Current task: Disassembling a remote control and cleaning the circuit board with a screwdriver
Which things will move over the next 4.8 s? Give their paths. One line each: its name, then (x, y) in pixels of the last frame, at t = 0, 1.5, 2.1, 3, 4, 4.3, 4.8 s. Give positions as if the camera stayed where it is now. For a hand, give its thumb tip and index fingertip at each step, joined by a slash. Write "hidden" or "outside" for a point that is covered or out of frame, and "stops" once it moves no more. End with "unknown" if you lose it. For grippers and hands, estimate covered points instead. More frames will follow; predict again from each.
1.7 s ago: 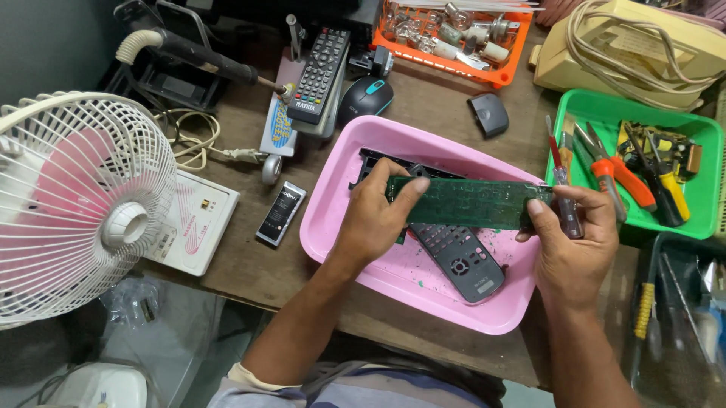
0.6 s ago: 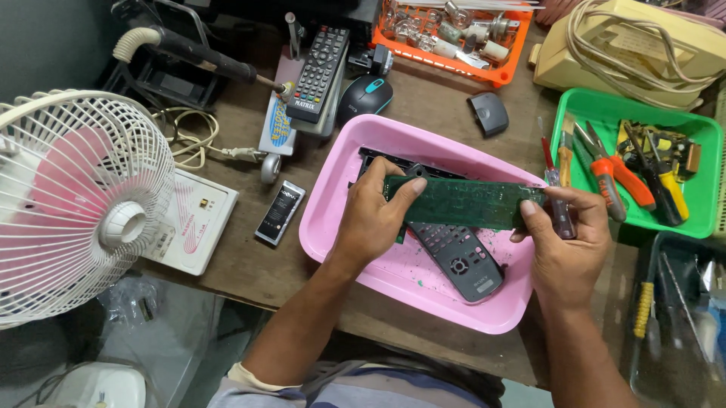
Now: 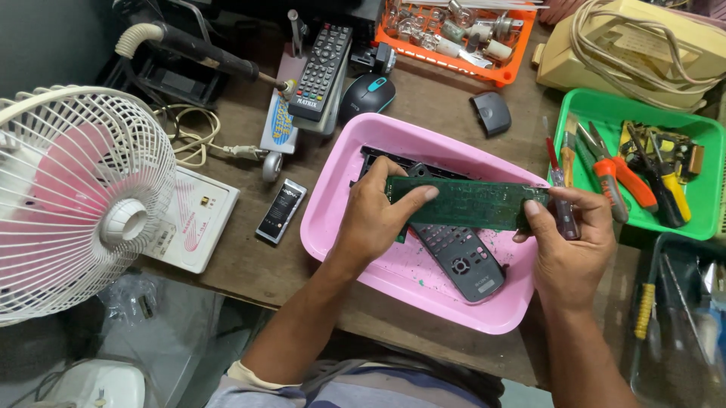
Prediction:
green circuit board: (467, 204) (465, 179) (475, 186) (470, 185) (473, 197) (475, 186) (465, 171)
red-shafted tester screwdriver: (559, 182) (609, 176) (460, 222) (486, 230) (515, 221) (476, 232) (539, 218)
left hand: (432, 190)/(402, 187) (412, 181)/(420, 170) (424, 190)/(432, 170) (437, 208)/(441, 172) (440, 212)/(444, 182) (423, 184)/(429, 171) (404, 173)/(415, 165)
right hand: (530, 204)/(557, 198) (597, 198)/(595, 191) (461, 245)/(460, 222) (495, 248)/(495, 228) (528, 234)/(524, 218) (479, 252)/(482, 231) (534, 242)/(542, 225)

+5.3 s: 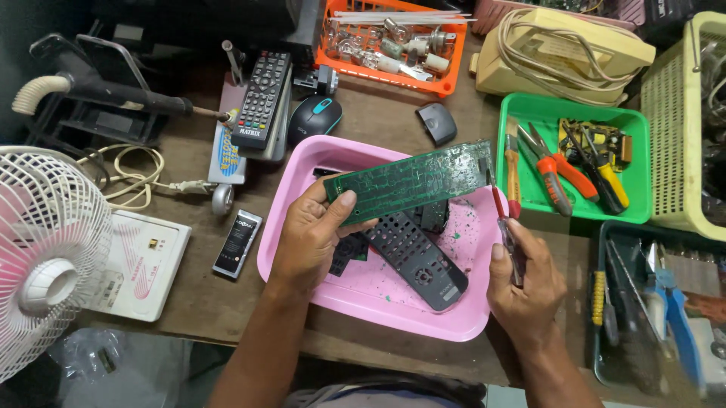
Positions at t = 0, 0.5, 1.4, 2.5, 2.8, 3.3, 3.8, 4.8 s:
red-shafted tester screwdriver: (505, 229) (505, 228) (489, 238) (480, 239) (479, 239) (481, 238) (479, 239) (471, 238)
right hand: (500, 248)/(514, 225) (500, 248)/(516, 223) (491, 260)/(498, 236) (484, 259)/(490, 236) (483, 259)/(490, 237) (485, 257)/(492, 235) (483, 257)/(488, 235) (476, 257)/(478, 235)

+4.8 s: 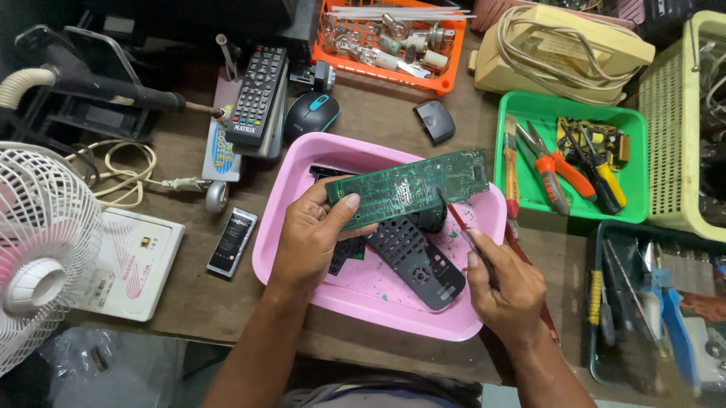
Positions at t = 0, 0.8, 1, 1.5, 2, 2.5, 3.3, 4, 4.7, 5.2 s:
green circuit board: (407, 189) (407, 186) (404, 185) (406, 191) (428, 237) (414, 274) (377, 225) stops
red-shafted tester screwdriver: (468, 237) (486, 229) (484, 227) (529, 214) (513, 207) (493, 203) (469, 234) (466, 233) (464, 238) (457, 243)
left hand: (354, 199)/(361, 186) (351, 197)/(359, 186) (349, 196)/(355, 184) (352, 199)/(358, 187) (374, 240)/(382, 225) (414, 257)/(454, 257) (361, 198)/(402, 232) stops
right hand: (474, 256)/(476, 234) (488, 251)/(496, 229) (485, 247)/(492, 225) (523, 237)/(548, 204) (508, 229)/(521, 201) (488, 226)/(497, 191) (476, 251)/(480, 227) (473, 250)/(473, 227) (468, 251)/(469, 230) (462, 256)/(462, 235)

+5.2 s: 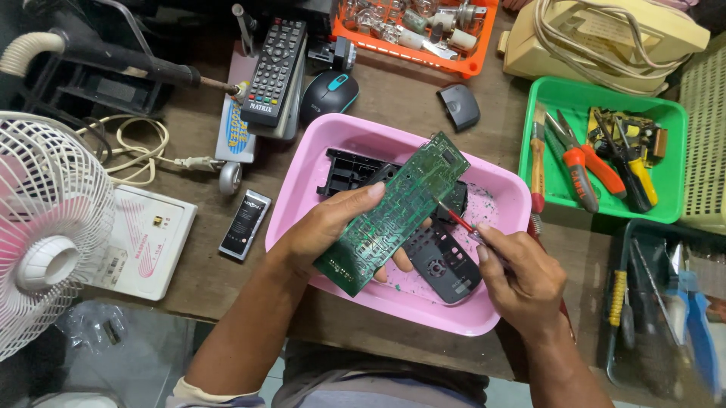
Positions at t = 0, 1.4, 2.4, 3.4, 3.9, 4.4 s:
green circuit board: (392, 214) (392, 213) (397, 223) (401, 227) stops
red-shafted tester screwdriver: (478, 236) (473, 240) (478, 233) (472, 235) (468, 234) (463, 241)
left hand: (383, 187)/(421, 216) (382, 186)/(421, 215) (391, 202)/(429, 188) (401, 205)/(432, 189) (402, 209)/(435, 191) (406, 211)/(436, 192)
right hand: (482, 250)/(483, 229) (474, 252)/(476, 233) (482, 245)/(487, 221) (470, 243)/(467, 220) (463, 243)/(462, 218) (458, 248)/(456, 222)

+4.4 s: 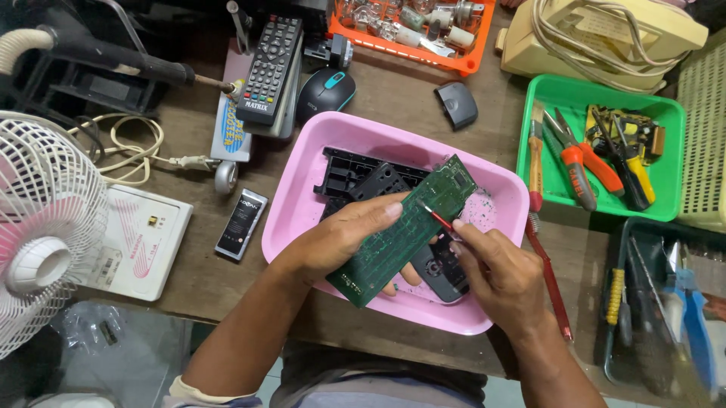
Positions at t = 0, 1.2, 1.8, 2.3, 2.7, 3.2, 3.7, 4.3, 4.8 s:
red-shafted tester screwdriver: (462, 241) (462, 234) (462, 234) (457, 240) (459, 240) (456, 242) (472, 229) (483, 225) (490, 224)
right hand: (457, 248)/(455, 222) (459, 245)/(457, 221) (459, 243)/(454, 220) (453, 250)/(449, 227) (456, 246)/(452, 224) (452, 250)/(447, 227) (472, 235)/(470, 214) (481, 232)/(483, 212) (488, 239)/(502, 209)

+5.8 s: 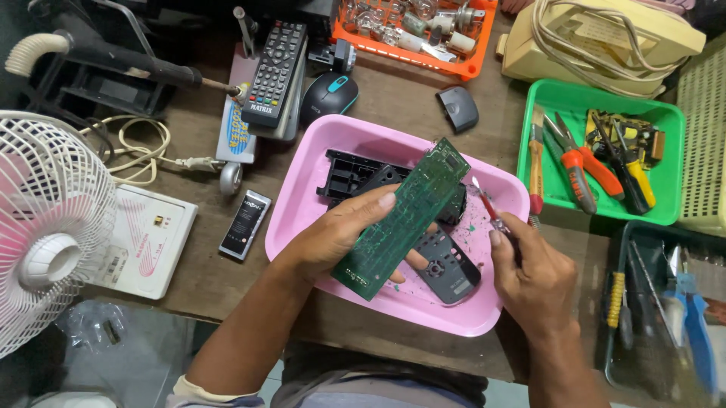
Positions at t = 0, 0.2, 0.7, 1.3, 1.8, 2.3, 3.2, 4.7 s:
red-shafted tester screwdriver: (498, 224) (484, 231) (468, 231) (465, 237) (471, 227) (469, 231) (483, 224) (462, 242)
left hand: (394, 200)/(425, 189) (389, 193)/(420, 183) (385, 190)/(417, 186) (386, 193)/(416, 178) (387, 193)/(417, 178) (388, 193)/(419, 180) (390, 198)/(423, 185) (394, 203)/(426, 189)
right hand: (497, 234)/(503, 216) (485, 241)/(485, 211) (480, 247)/(463, 221) (470, 250)/(456, 225) (477, 242)/(463, 217) (473, 245)/(459, 220) (485, 237)/(475, 208) (469, 258)/(452, 231)

